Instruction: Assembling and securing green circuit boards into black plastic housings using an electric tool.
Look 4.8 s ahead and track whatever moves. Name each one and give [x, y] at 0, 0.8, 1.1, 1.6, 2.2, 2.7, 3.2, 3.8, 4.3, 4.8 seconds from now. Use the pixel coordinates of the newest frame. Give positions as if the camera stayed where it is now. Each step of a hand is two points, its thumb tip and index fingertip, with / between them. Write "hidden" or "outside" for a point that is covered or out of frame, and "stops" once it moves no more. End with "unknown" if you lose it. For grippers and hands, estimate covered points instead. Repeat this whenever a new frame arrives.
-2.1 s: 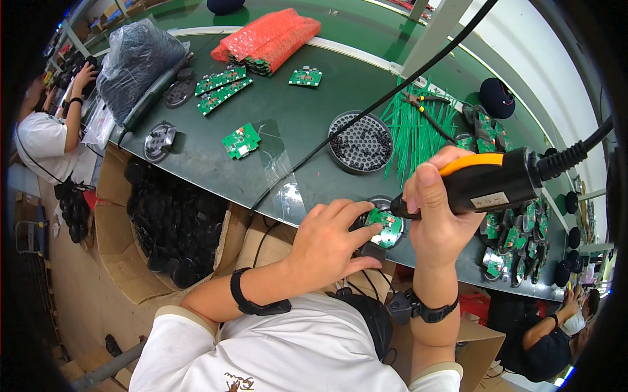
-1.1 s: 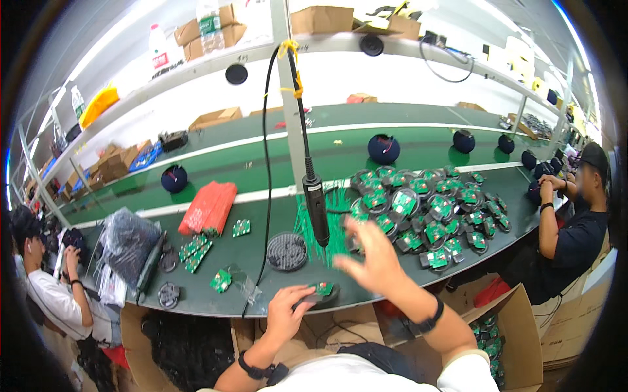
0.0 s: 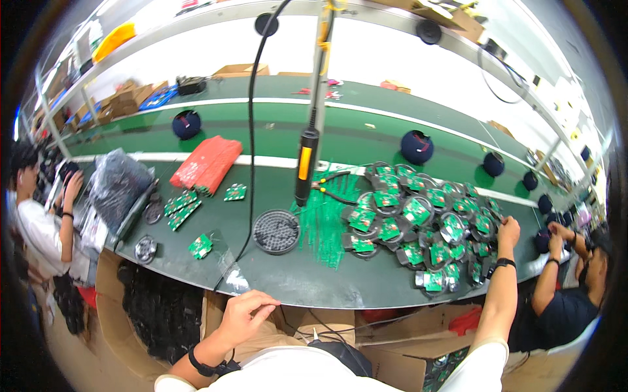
green circuit board: [201, 246] [216, 251] [264, 281] [298, 276] [317, 277] [295, 283] hidden hidden hidden hidden
round black plastic housing: [146, 249] [146, 249] [146, 249] [205, 266] [284, 282] [291, 289] [298, 288] stops
left hand: [273, 308]/[276, 303] [225, 266]/[210, 244] [250, 278]/[240, 256] [208, 289]/[210, 279] [295, 311]/[286, 288] [286, 312]/[288, 280] [293, 299]/[291, 280] [291, 296]/[289, 276] stops
right hand: [504, 222]/[505, 223] [359, 283]/[358, 278] [286, 301]/[283, 283] [306, 294]/[309, 279] [322, 295]/[326, 279] [308, 300]/[300, 284] [308, 293]/[299, 278] stops

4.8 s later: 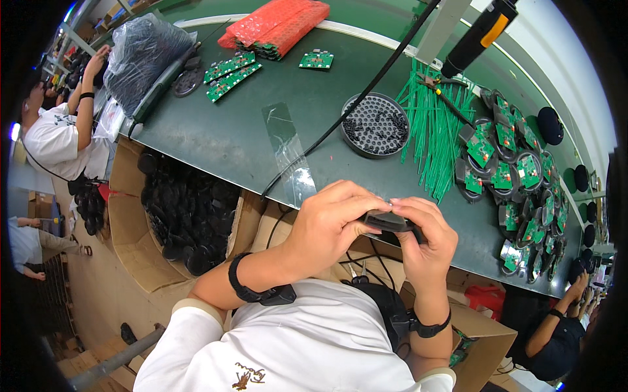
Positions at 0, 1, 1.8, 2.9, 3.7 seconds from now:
black and orange electric screwdriver: [479, 37] [479, 37] [479, 37] [479, 37] [517, 123]
round black plastic housing: [389, 221] [389, 219] [376, 208] [381, 206] [379, 201]
left hand: [372, 224]/[383, 203] [374, 228]/[385, 203] [365, 236]/[380, 211] [368, 245]/[381, 210] [376, 131]/[373, 129]
right hand: [393, 224]/[396, 207] [392, 231]/[401, 212] [388, 239]/[391, 217] [397, 207]/[401, 196] [466, 135]/[469, 94]

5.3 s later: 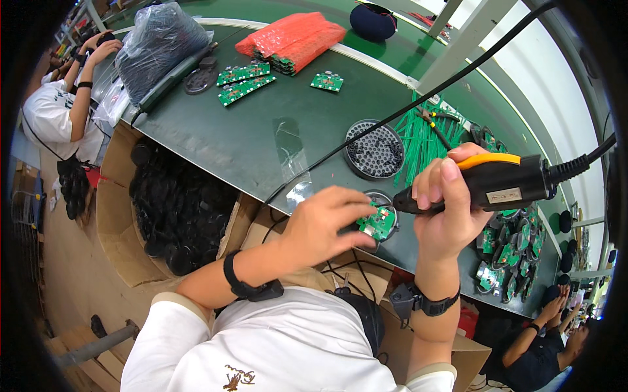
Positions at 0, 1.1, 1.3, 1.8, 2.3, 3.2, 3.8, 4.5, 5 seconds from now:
black and orange electric screwdriver: [478, 185] [442, 161] [420, 145] [490, 183] [573, 196] hidden hidden hidden hidden
green circuit board: [377, 222] [378, 221] [378, 222] [376, 218] [357, 207] [530, 264] hidden hidden hidden
round black plastic housing: [375, 220] [375, 220] [376, 220] [373, 218] [355, 211] [529, 266] hidden hidden hidden
left hand: [368, 239]/[372, 206] [365, 257]/[370, 223] [365, 257]/[370, 223] [365, 256]/[369, 223] [341, 233]/[356, 217] [344, 318]/[358, 314] unknown
right hand: [444, 162]/[455, 147] [420, 154]/[433, 145] [419, 154]/[431, 148] [397, 150]/[412, 150] [440, 164]/[470, 143] [537, 265]/[536, 268] [498, 277]/[502, 269] outside outside

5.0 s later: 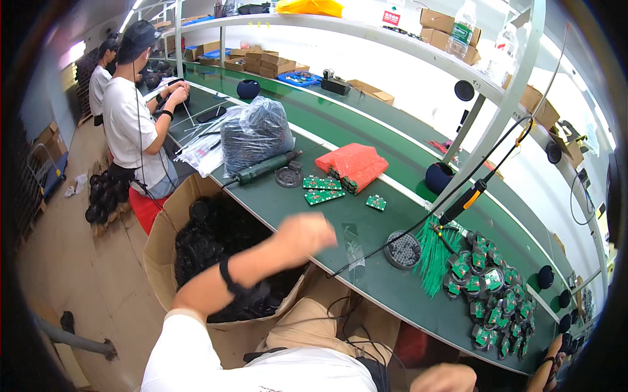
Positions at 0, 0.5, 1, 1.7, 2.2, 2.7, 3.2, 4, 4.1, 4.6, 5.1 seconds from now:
green circuit board: [376, 202] [376, 202] [376, 202] [375, 202] [384, 238] [407, 299] [407, 299] [409, 294] [410, 298] [402, 294] [399, 294]
round black plastic housing: [287, 176] [286, 176] [312, 174] [400, 292] [406, 286] [403, 280] [403, 280] [403, 280] [403, 280] [401, 288] [400, 289]
left hand: [325, 244]/[326, 242] [290, 165]/[294, 161] [301, 172]/[302, 163] [367, 210]/[373, 192] [374, 250]/[389, 223] [395, 309]/[415, 279] [395, 312]/[417, 279] [394, 301]/[400, 295] [395, 304]/[401, 296] [383, 314]/[399, 281] [377, 312]/[393, 292]
right hand: outside [398, 300]/[403, 300] [399, 300]/[403, 301] [402, 298]/[409, 283] [415, 296]/[419, 289] [417, 304]/[421, 292] [413, 302]/[423, 288] [414, 307]/[419, 290] [416, 303]/[419, 290] [407, 299]/[410, 289] [401, 309]/[406, 294]

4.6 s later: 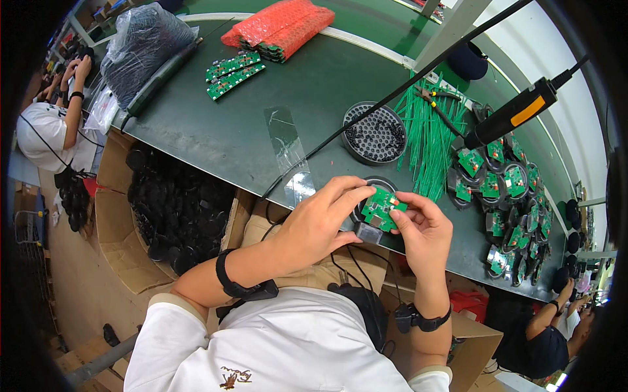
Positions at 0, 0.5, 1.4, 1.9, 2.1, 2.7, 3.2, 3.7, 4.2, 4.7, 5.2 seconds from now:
round black plastic housing: [375, 209] [374, 210] [387, 224] [389, 228] [389, 227] [391, 227] [387, 230] [386, 228] [385, 211] stops
left hand: [357, 243]/[373, 191] [349, 237]/[367, 208] [366, 227]/[378, 206] [367, 228]/[379, 212] [368, 225]/[380, 211] [381, 242]/[380, 215] [379, 241]/[380, 216] [374, 239]/[380, 217] [365, 240]/[379, 213] [374, 253]/[378, 217] [384, 252]/[385, 216]
right hand: [392, 213]/[396, 196] [386, 230]/[390, 209] [385, 230]/[394, 215] [389, 233]/[394, 221] [390, 232]/[394, 220] [388, 229]/[394, 220] [387, 232]/[393, 223] [383, 235]/[392, 222] [396, 240]/[399, 221] [391, 218]/[400, 202] [397, 217]/[404, 204]

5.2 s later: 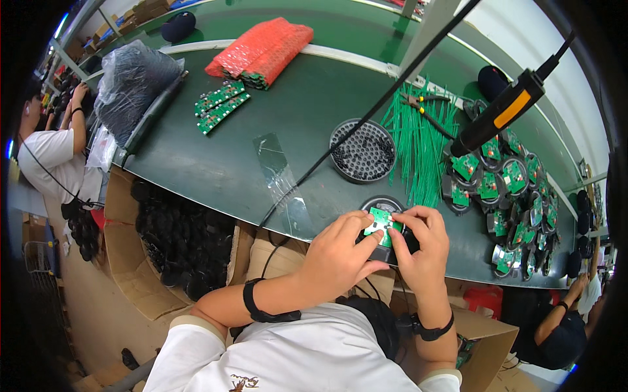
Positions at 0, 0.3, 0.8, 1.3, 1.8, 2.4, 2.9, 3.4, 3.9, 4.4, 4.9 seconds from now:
black and orange electric screwdriver: [498, 113] [498, 113] [488, 145] [497, 183] [484, 184] [477, 182] [465, 180] [453, 173] [452, 129] stops
green circuit board: [382, 225] [384, 228] [384, 228] [384, 228] [384, 228] [386, 225] [386, 225] [385, 225] [384, 228] [505, 238] [552, 201]
round black plastic housing: [382, 226] [381, 229] [381, 229] [381, 229] [381, 229] [383, 225] [383, 225] [383, 225] [383, 234] [504, 239] [550, 202]
left hand: [383, 267]/[380, 232] [367, 172]/[361, 163] [369, 159]/[370, 155] [376, 215]/[380, 205] [375, 217]/[379, 206] [377, 263]/[383, 232] [378, 263]/[384, 232] [377, 261]/[383, 232] [357, 247]/[375, 226] [391, 264]/[414, 244] [348, 230]/[355, 224]
right hand: [394, 230]/[399, 217] [463, 144]/[486, 127] [447, 146]/[450, 113] [466, 157]/[472, 139] [437, 157]/[453, 141] [420, 157]/[439, 148] [405, 163]/[424, 160] [388, 163]/[408, 160] [428, 201]/[460, 164] [506, 257]/[516, 241] [556, 210]/[556, 214]

